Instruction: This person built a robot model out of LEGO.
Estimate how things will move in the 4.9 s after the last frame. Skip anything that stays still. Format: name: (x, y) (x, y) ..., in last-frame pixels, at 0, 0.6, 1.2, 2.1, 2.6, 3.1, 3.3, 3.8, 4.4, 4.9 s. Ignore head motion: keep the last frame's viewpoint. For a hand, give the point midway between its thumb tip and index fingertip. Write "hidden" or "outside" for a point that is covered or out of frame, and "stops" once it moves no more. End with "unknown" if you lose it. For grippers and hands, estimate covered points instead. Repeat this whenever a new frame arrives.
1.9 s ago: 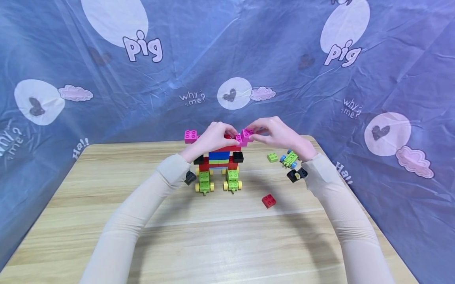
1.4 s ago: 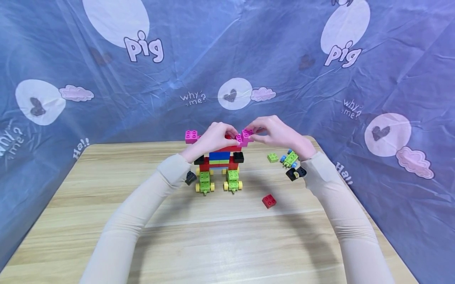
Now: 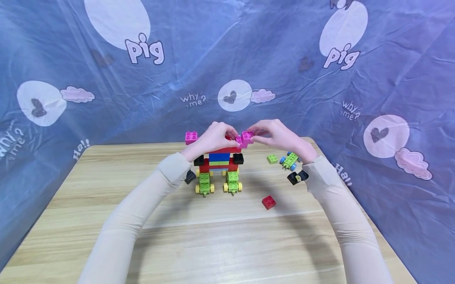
right hand: (254, 136) (252, 136) (252, 136) (252, 136) (254, 136) (256, 136) (259, 138) (264, 157) (271, 196) (273, 205)

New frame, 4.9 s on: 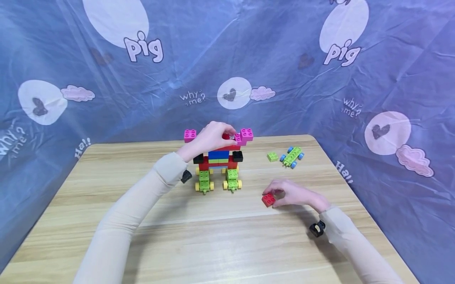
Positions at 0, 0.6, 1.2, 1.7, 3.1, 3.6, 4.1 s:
red square brick: (268, 200) (266, 197) (264, 179) (257, 157) (221, 130) (217, 132) (217, 134)
left hand: (242, 139) (229, 132) (208, 126) (200, 129) (191, 138) stops
right hand: (273, 203) (272, 199) (271, 182) (265, 160) (227, 132) (222, 133) (222, 134)

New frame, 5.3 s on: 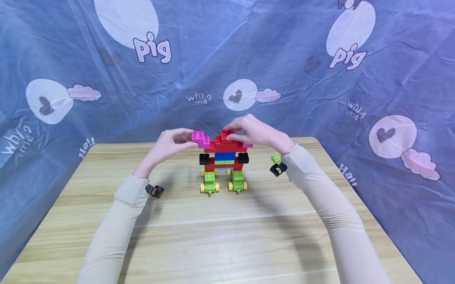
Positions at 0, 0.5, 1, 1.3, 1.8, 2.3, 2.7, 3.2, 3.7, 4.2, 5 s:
right hand: (229, 136) (230, 136) (229, 138) (228, 138) (229, 139) (229, 139) (229, 139) (231, 138) (231, 138) (233, 135) (274, 128)

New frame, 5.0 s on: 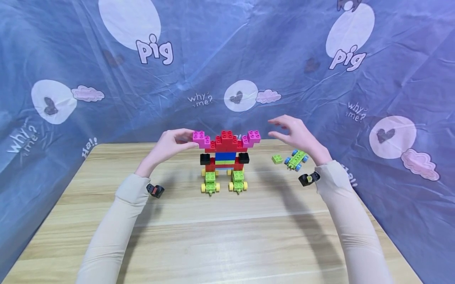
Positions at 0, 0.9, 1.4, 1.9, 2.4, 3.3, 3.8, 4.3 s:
lime green square brick: (277, 159) (277, 159) (277, 159) (275, 157) (273, 158) (274, 137) (270, 124) (255, 120)
right hand: (274, 128) (279, 154) (280, 158) (278, 159) (277, 159) (280, 137) (276, 124) (260, 122)

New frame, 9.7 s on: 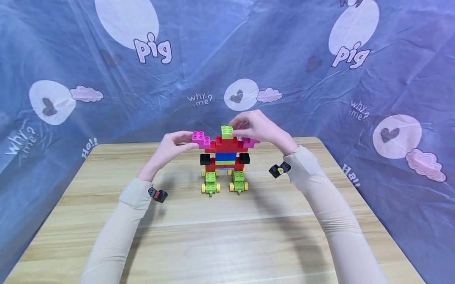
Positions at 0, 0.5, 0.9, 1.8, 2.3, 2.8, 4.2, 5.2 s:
right hand: (234, 132) (234, 132) (230, 131) (230, 133) (234, 132) (235, 132) (297, 130) (305, 152)

